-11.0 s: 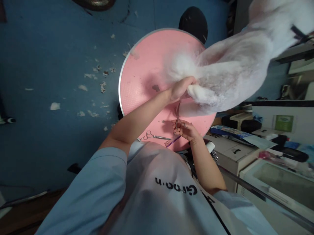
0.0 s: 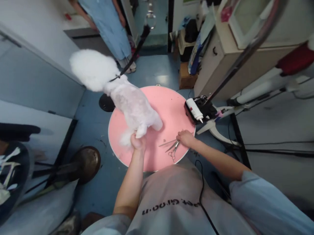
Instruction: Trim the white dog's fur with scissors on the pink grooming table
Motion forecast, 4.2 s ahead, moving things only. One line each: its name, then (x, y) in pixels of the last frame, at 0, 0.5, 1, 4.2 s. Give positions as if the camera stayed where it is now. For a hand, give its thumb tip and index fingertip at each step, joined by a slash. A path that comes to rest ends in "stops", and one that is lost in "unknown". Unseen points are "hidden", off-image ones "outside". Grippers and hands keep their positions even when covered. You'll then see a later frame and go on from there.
curved grooming scissors: (171, 143) (159, 135) (162, 143) (151, 131)
purple grooming comb: (171, 147) (167, 136) (167, 145) (182, 138)
white dog: (129, 103) (133, 103) (134, 104) (144, 105)
right hand: (177, 139)/(177, 140) (151, 139)/(152, 140) (154, 141)/(153, 144) (147, 137)/(149, 134)

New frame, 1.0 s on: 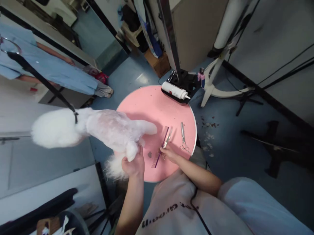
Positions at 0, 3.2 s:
curved grooming scissors: (166, 142) (150, 137)
purple grooming comb: (162, 148) (173, 131)
white dog: (108, 129) (115, 124)
left hand: (127, 154)/(130, 142) (124, 158)/(126, 153)
right hand: (158, 146)/(160, 148) (150, 146)/(150, 141)

